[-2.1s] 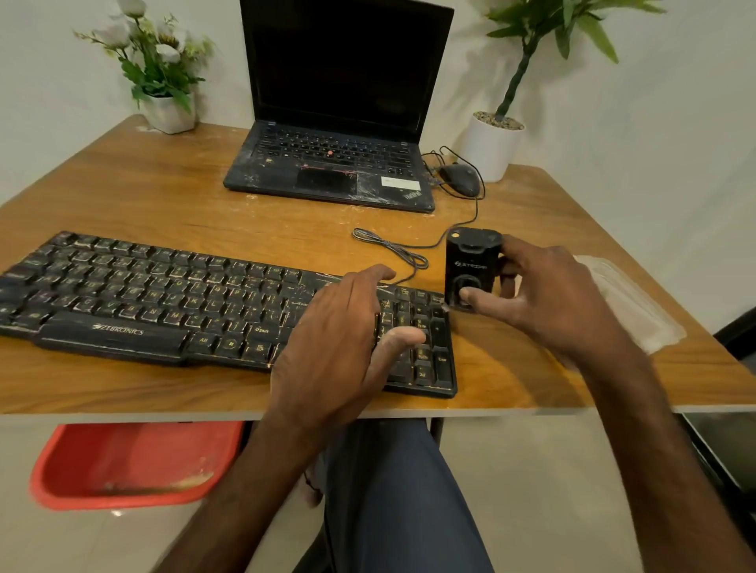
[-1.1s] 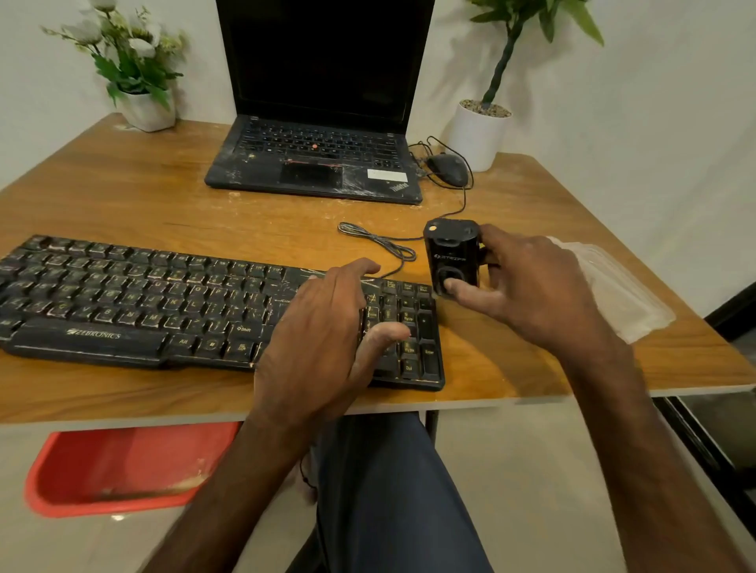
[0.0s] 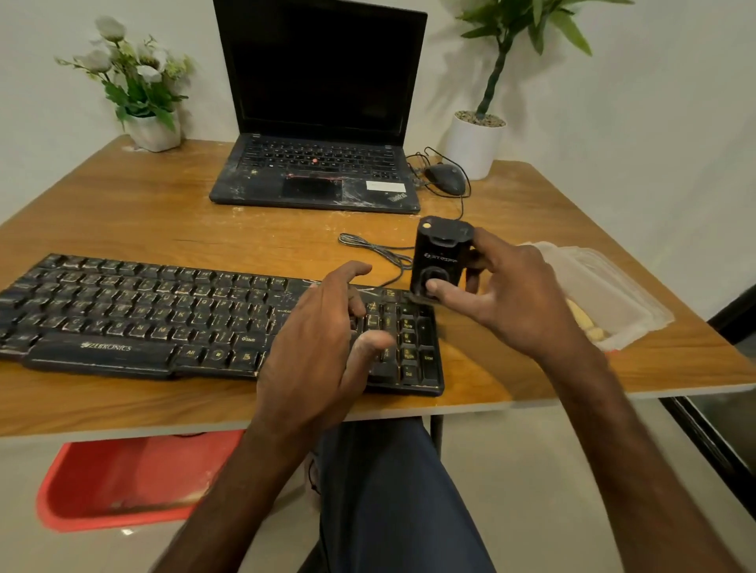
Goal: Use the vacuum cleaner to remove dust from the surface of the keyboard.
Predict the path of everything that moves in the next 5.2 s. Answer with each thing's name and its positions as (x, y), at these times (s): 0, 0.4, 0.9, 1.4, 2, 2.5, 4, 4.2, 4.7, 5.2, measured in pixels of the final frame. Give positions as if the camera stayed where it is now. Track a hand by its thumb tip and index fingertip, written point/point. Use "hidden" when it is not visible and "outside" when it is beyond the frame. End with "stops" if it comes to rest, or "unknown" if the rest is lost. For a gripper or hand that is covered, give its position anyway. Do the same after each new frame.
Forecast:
small black handheld keyboard cleaner with brush: (441, 259) (449, 263) (437, 263) (407, 300) (415, 286) (407, 330) (424, 332) (385, 308) (384, 278) (370, 312)
left hand: (385, 317)/(370, 260) (383, 311)/(366, 256) (383, 310)/(366, 256) (355, 304)/(348, 246) (355, 303)/(348, 247) (342, 304)/(344, 243) (355, 296)/(347, 251) (346, 359)/(319, 284) (346, 374)/(313, 284) (344, 365)/(312, 278)
right hand: (428, 280)/(441, 229) (441, 286)/(453, 238) (432, 286)/(445, 243) (403, 324)/(400, 271) (404, 313)/(413, 261) (406, 357)/(407, 303) (421, 365)/(413, 305) (378, 333)/(381, 277) (375, 303)/(383, 250) (369, 334)/(363, 284)

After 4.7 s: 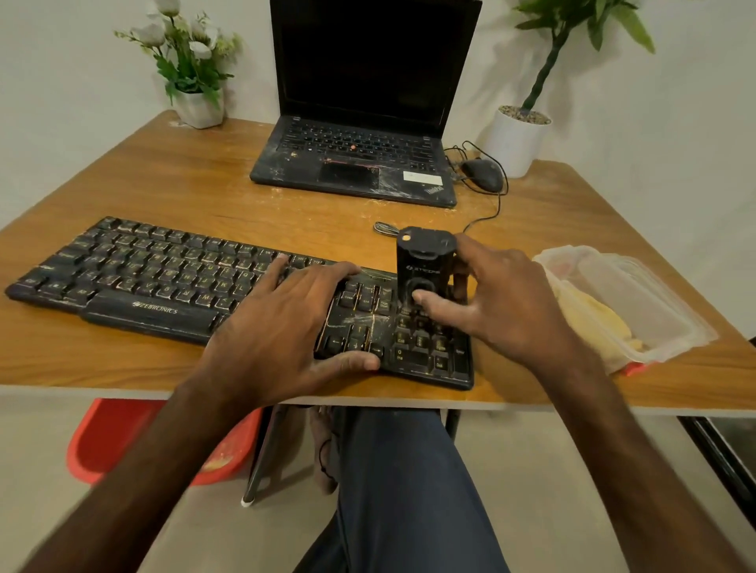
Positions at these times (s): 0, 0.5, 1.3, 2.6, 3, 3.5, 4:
small black handheld keyboard cleaner with brush: (424, 268) (409, 300) (434, 255) (448, 246) (441, 266) (440, 242) (426, 247)
left hand: (380, 359)/(351, 268) (379, 350)/(350, 262) (378, 354)/(353, 265) (380, 352)/(352, 263) (378, 355)/(351, 265) (373, 343)/(334, 252) (366, 334)/(333, 249)
right hand: (415, 292)/(424, 240) (408, 321)/(403, 272) (420, 280)/(431, 227) (436, 267)/(452, 221) (431, 287)/(438, 239) (427, 266)/(436, 222) (419, 264)/(429, 223)

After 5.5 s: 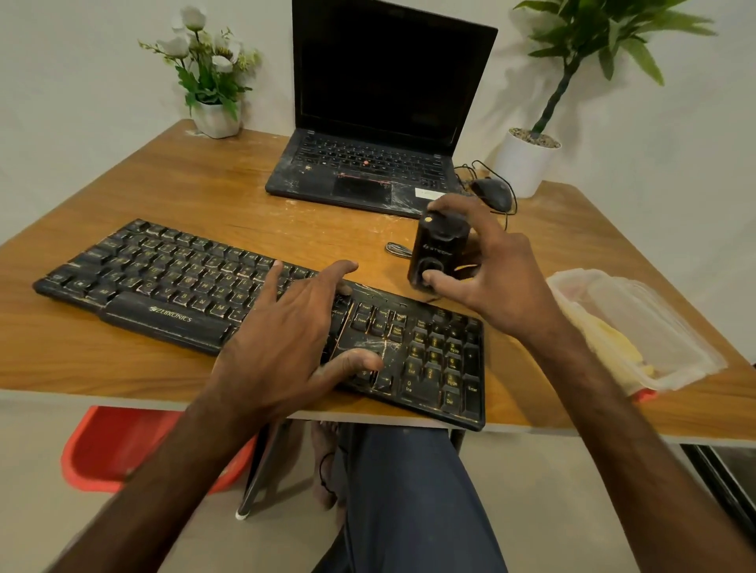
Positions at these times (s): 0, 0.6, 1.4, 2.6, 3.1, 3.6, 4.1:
small black handheld keyboard cleaner with brush: (438, 250) (435, 267) (413, 249) (382, 255) (442, 242) (412, 255) (438, 270)
left hand: (382, 350)/(349, 262) (380, 343)/(344, 259) (377, 333)/(341, 256) (360, 309)/(320, 263) (367, 306)/(326, 260) stops
right hand: (423, 274)/(437, 202) (426, 290)/(420, 218) (401, 275)/(399, 207) (373, 275)/(367, 204) (441, 241)/(449, 192) (401, 280)/(410, 215) (425, 297)/(435, 231)

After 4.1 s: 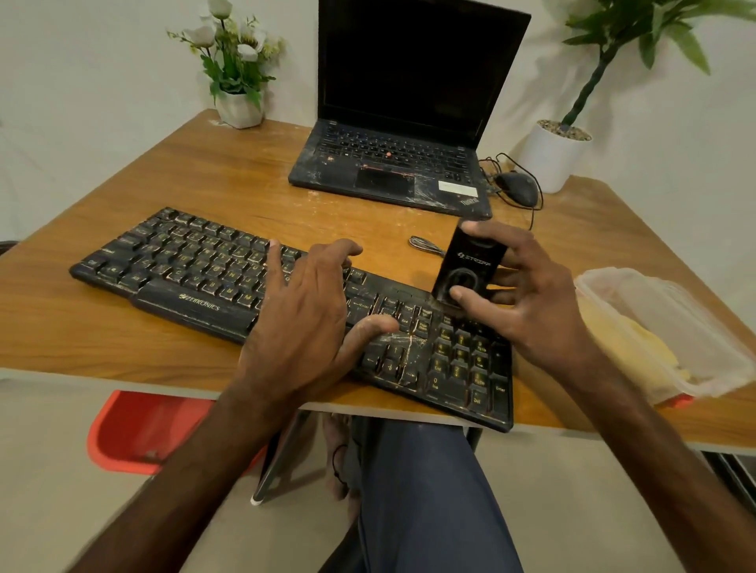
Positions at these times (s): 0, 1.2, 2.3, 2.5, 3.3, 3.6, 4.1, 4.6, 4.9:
small black handheld keyboard cleaner with brush: (469, 266) (484, 235) (488, 297) (463, 318) (495, 297) (491, 293) (476, 316) (479, 310) (469, 328)
black wired keyboard: (293, 306) (300, 309) (316, 303) (313, 301) stops
left hand: (395, 304)/(353, 253) (391, 378)/(359, 271) (442, 363)/(396, 265) stops
right hand: (453, 293)/(467, 225) (470, 241)/(506, 183) (473, 322)/(499, 245) (455, 345)/(461, 276) (479, 325)/(498, 259) (479, 319)/(494, 253) (466, 340)/(478, 273) (462, 342)/(499, 265) (457, 355)/(481, 287)

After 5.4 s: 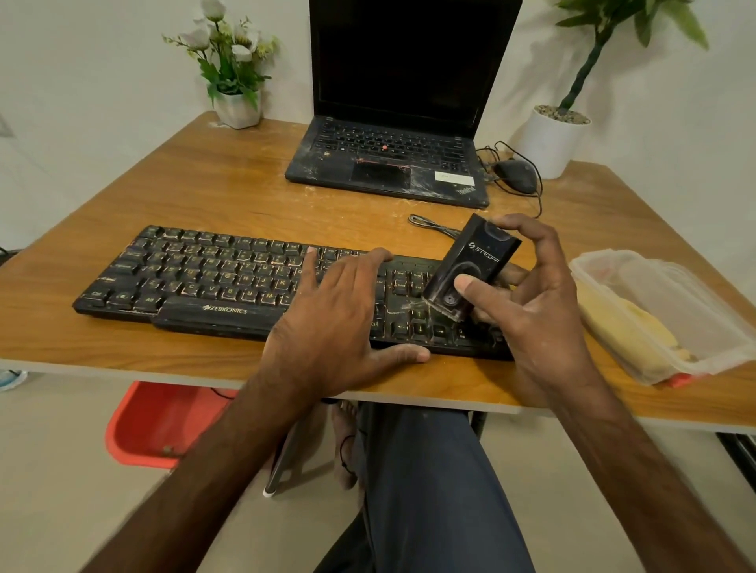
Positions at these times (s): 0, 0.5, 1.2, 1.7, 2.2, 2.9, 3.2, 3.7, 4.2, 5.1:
small black handheld keyboard cleaner with brush: (471, 266) (426, 277) (448, 257) (412, 279) (457, 252) (452, 255) (451, 265) (450, 267) (460, 287) (427, 285)
right hand: (461, 284)/(496, 220) (415, 305)/(430, 235) (434, 278)/(451, 213) (404, 304)/(416, 239) (450, 267)/(480, 208) (435, 283)/(460, 213) (435, 291)/(456, 222) (434, 297)/(463, 226) (446, 317)/(468, 245) (419, 309)/(430, 239)

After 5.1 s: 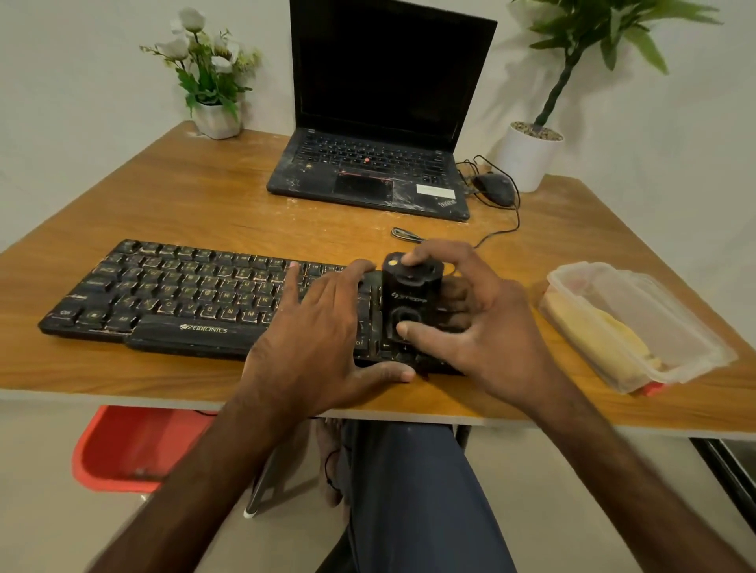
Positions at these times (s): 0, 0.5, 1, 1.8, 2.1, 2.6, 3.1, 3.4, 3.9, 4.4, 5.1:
small black handheld keyboard cleaner with brush: (411, 301) (393, 277) (400, 312) (459, 305) (445, 294) (426, 307) (456, 269) (440, 263) (438, 252) (437, 247) (419, 249)
right hand: (403, 325)/(413, 256) (384, 303)/(389, 239) (395, 342)/(407, 267) (441, 331)/(465, 265) (431, 320)/(451, 254) (417, 331)/(437, 261) (441, 289)/(471, 228) (425, 286)/(443, 225) (425, 276)/(439, 219) (424, 269)/(444, 212) (409, 275)/(420, 213)

